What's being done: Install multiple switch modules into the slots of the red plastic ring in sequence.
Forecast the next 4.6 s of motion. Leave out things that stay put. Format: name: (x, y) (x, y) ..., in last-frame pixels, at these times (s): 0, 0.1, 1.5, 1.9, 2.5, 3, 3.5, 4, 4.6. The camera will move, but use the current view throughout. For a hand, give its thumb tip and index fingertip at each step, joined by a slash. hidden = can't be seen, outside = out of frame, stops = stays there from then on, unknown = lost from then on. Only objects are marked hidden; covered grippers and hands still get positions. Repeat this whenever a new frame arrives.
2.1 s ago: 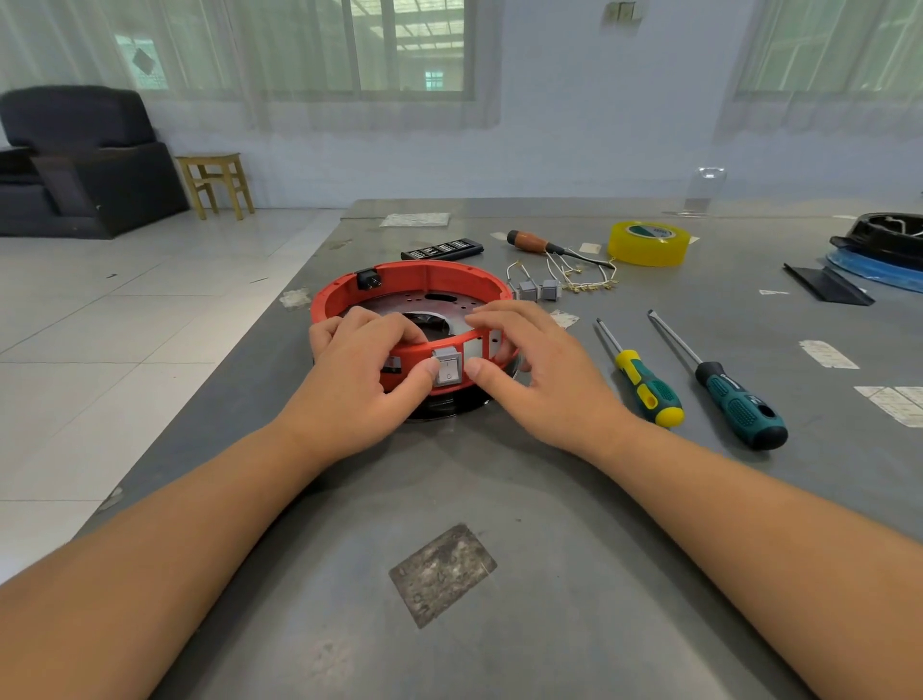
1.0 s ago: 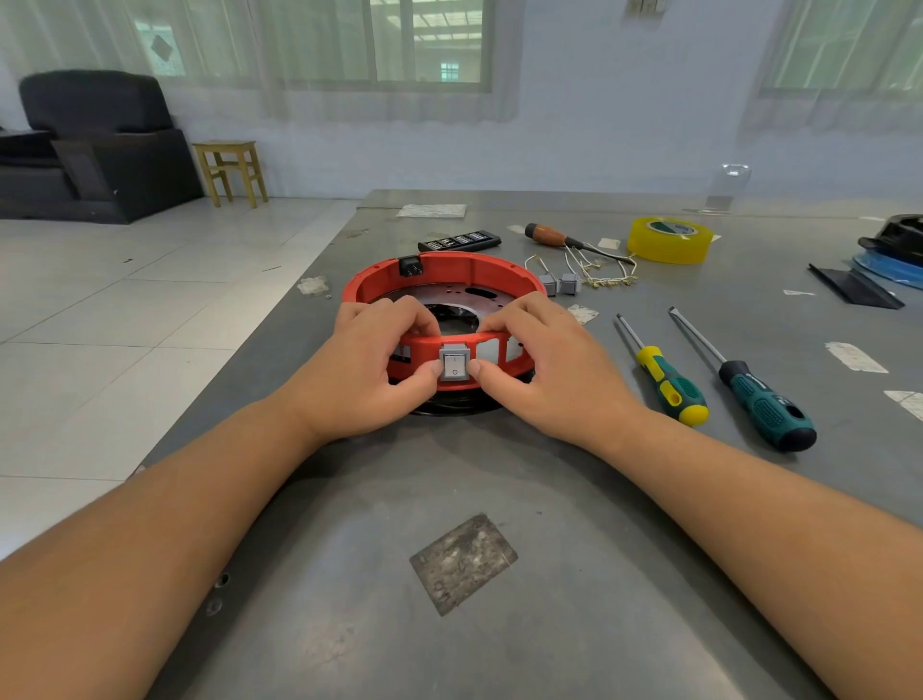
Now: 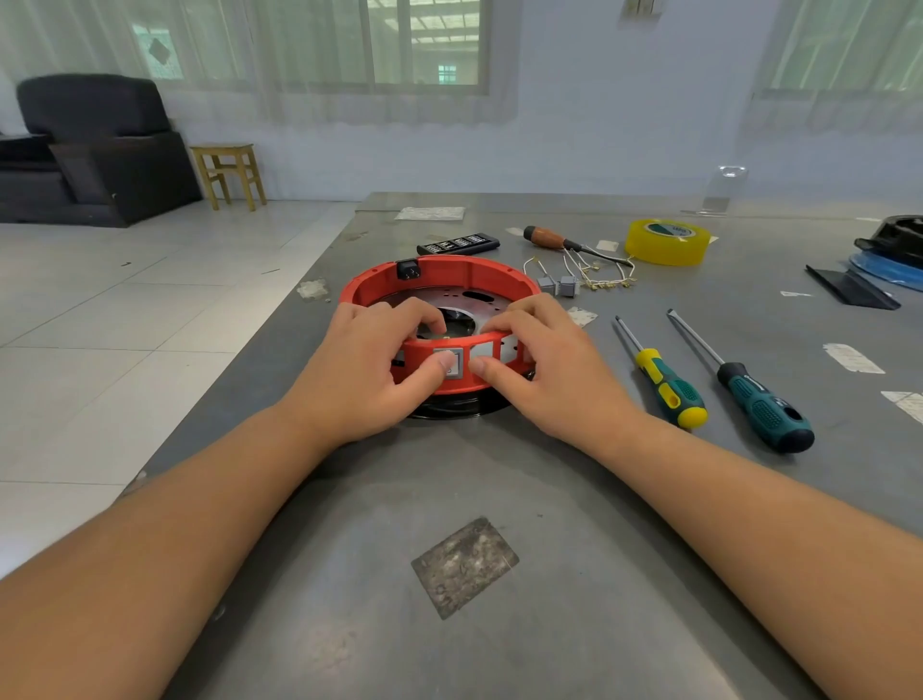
red plastic ring housing: (440, 329) (429, 325) (395, 312) (407, 318) (432, 320) stops
gray rocker switch module: (451, 362) (428, 360) (437, 357) stops
gray rocker switch module: hidden hidden (530, 341) (522, 345) (490, 361) (485, 362) (479, 354) (478, 360) (475, 374)
left hand: (446, 353)/(443, 335) (447, 349)/(445, 335) (427, 333)/(427, 325) (438, 343)/(436, 331) (477, 354)/(462, 346) (476, 362)/(467, 341) (473, 368)/(472, 331) (475, 367)/(474, 336) (461, 366)/(458, 343)
right hand: (475, 359)/(483, 325) (463, 361)/(470, 319) (519, 344)/(523, 313) (491, 358)/(511, 314) (474, 379)/(480, 324) (465, 392)/(482, 326) (491, 370)/(499, 355) (487, 376)/(497, 373) (484, 376)/(491, 372)

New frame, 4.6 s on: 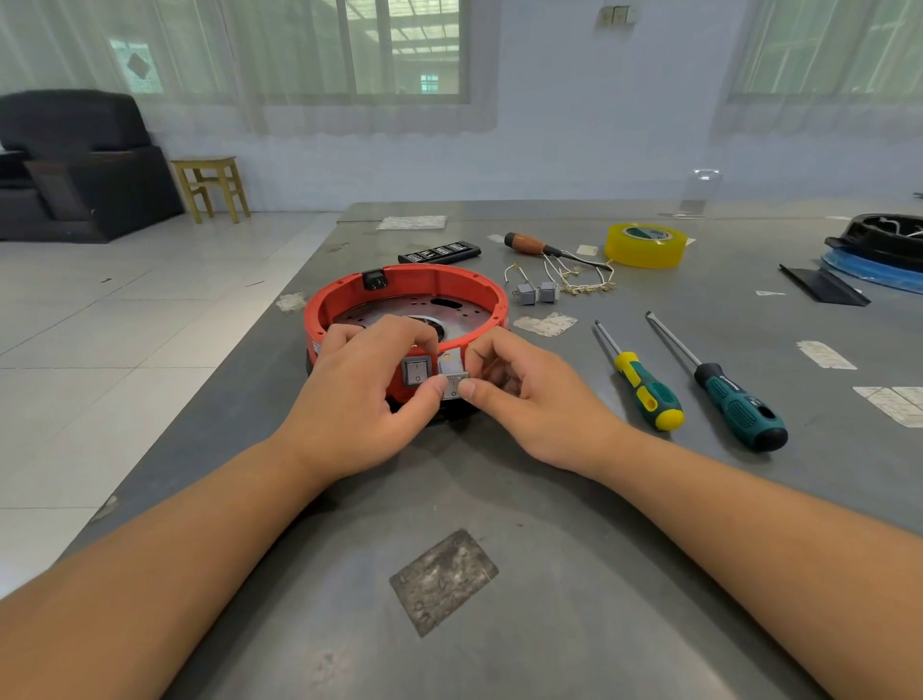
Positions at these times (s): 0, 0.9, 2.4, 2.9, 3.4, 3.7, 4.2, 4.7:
left hand: (437, 376)/(435, 353) (432, 368)/(444, 364) (434, 370)/(443, 363) (438, 366)/(426, 332) (428, 377)/(422, 357) stops
right hand: (462, 385)/(469, 381) (464, 373)/(471, 364) (466, 374)/(472, 363) (462, 364)/(473, 340) (457, 368)/(456, 338) stops

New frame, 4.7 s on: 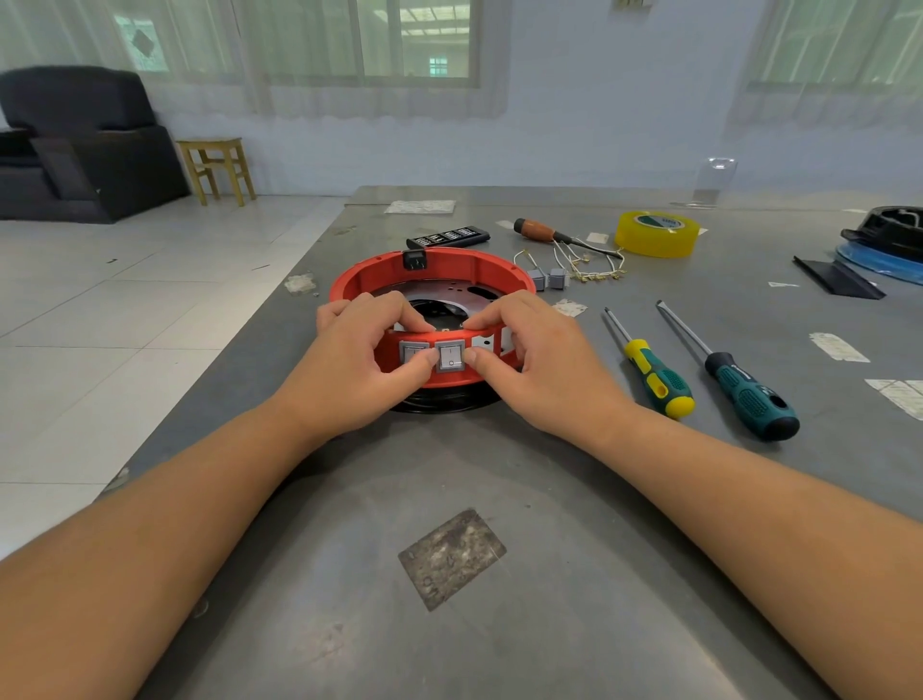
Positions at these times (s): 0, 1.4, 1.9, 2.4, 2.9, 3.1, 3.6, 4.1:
red plastic ring housing: (433, 320) (435, 320) (433, 321) (432, 321) (399, 306) (393, 303) (388, 295) (388, 303)
gray rocker switch module: (450, 355) (455, 355) (457, 354) (457, 354) (426, 340) stops
gray rocker switch module: (538, 280) (538, 280) (538, 280) (538, 280) (538, 280) (538, 280) (534, 305) (529, 337)
left hand: (435, 353)/(432, 342) (417, 331)/(402, 349) (431, 332)/(397, 354) (425, 331)/(396, 350) (422, 325)/(417, 320) (422, 324)/(425, 310) (414, 320)/(417, 308) (413, 324)/(418, 311)
right hand: (466, 354)/(470, 327) (466, 337)/(473, 330) (461, 339)/(472, 329) (474, 342)/(473, 324) (516, 334)/(505, 317) (521, 341)/(519, 309) (528, 296)/(527, 275) (508, 342)/(513, 312)

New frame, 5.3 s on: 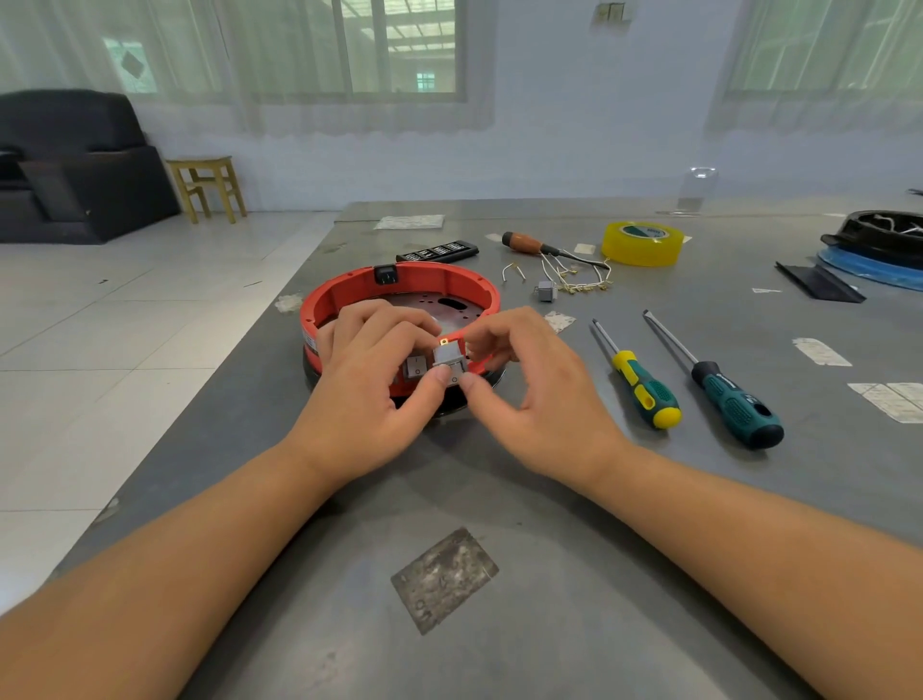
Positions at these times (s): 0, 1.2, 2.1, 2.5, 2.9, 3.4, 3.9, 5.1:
red plastic ring housing: (401, 332) (399, 333) (401, 334) (402, 334) (412, 341) stops
gray rocker switch module: (388, 365) (388, 365) (387, 368) (387, 370) (370, 375) (369, 374) (373, 375) (377, 375)
gray rocker switch module: (450, 358) (452, 362) (449, 359) (448, 361) (435, 378) stops
left hand: (443, 364)/(439, 356) (443, 367)/(422, 326) (439, 356)/(430, 336) (441, 355)/(431, 344) (420, 368)/(417, 358) (422, 372)/(419, 353) (413, 384)/(421, 353) (419, 373)/(427, 339)
right hand: (467, 376)/(468, 340) (468, 369)/(467, 353) (460, 360)/(458, 345) (453, 359)/(458, 313) (451, 371)/(450, 340) (448, 373)/(449, 340) (456, 375)/(451, 341) (452, 373)/(460, 345)

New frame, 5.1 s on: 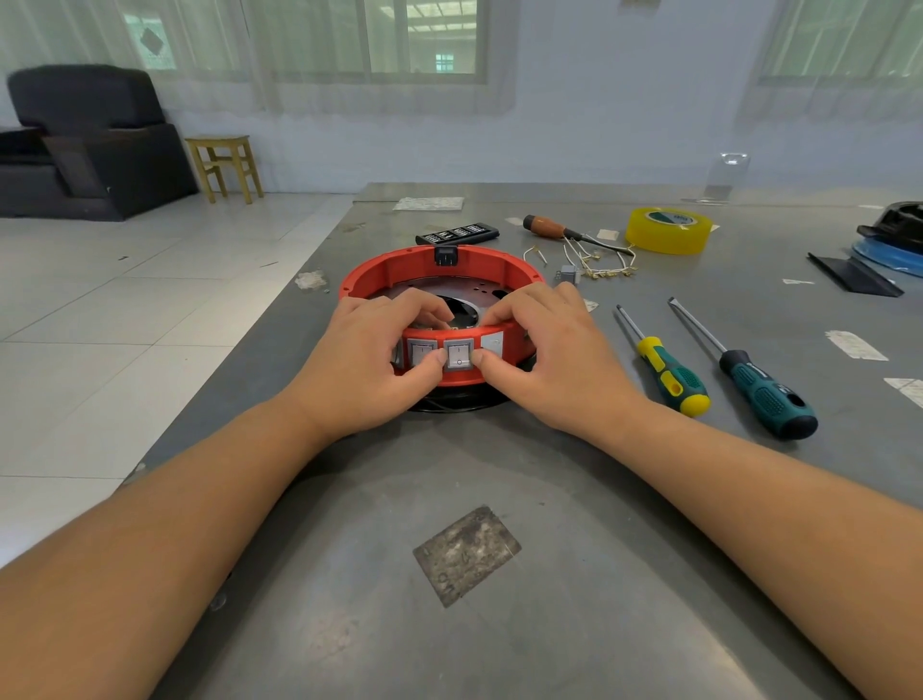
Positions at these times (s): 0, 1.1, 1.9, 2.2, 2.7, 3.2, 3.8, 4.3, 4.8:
red plastic ring housing: (443, 319) (445, 320) (450, 320) (450, 324) (448, 322) (419, 316) (405, 303) stops
gray rocker switch module: (459, 354) (444, 355) (454, 354) (443, 361) (441, 358) (418, 346) hidden hidden (423, 335)
gray rocker switch module: (568, 274) (568, 274) (568, 274) (568, 274) (568, 274) (568, 274) (568, 274) (557, 270) (523, 339)
left hand: (442, 350)/(451, 317) (415, 330)/(424, 327) (428, 339)/(437, 326) (448, 344)/(442, 319) (442, 341)/(441, 322) (446, 339)/(437, 333) (430, 320)/(430, 316) (430, 322)/(429, 315) (420, 333)/(433, 309)
right hand: (475, 352)/(484, 324) (476, 333)/(502, 328) (497, 335)/(509, 324) (488, 344)/(504, 331) (493, 346)/(497, 325) (491, 336)/(498, 295) (540, 307)/(558, 272) (547, 301)/(543, 284) (519, 354)/(521, 311)

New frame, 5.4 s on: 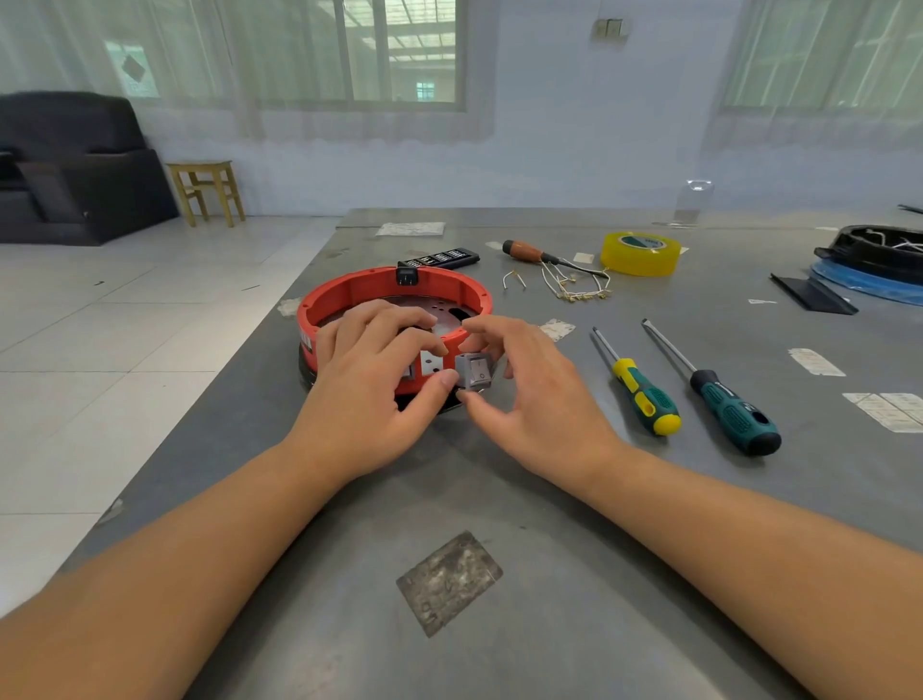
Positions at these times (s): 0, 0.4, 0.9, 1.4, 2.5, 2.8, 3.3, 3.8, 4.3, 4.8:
red plastic ring housing: (395, 333) (396, 332) (396, 333) (396, 336) (398, 337) (399, 337) (406, 340) (419, 342) stops
gray rocker switch module: (473, 371) (461, 370) (457, 360) (454, 370) (439, 368) (438, 368) (436, 373) (435, 382) stops
left hand: (446, 370)/(440, 357) (451, 372)/(437, 373) (445, 371)/(436, 360) (443, 366)/(431, 368) (396, 349)/(410, 343) (405, 348)/(417, 342) (426, 367)/(421, 351) (405, 362)/(420, 349) (422, 379)/(433, 355) (423, 380)/(435, 357)
right hand: (464, 391)/(465, 324) (466, 393)/(457, 334) (466, 373)/(475, 363) (456, 387)/(449, 347) (457, 379)/(448, 347) (452, 380)/(448, 350) (440, 385)/(451, 328) (437, 394)/(453, 349) (439, 396)/(451, 349) (458, 378)/(451, 348)

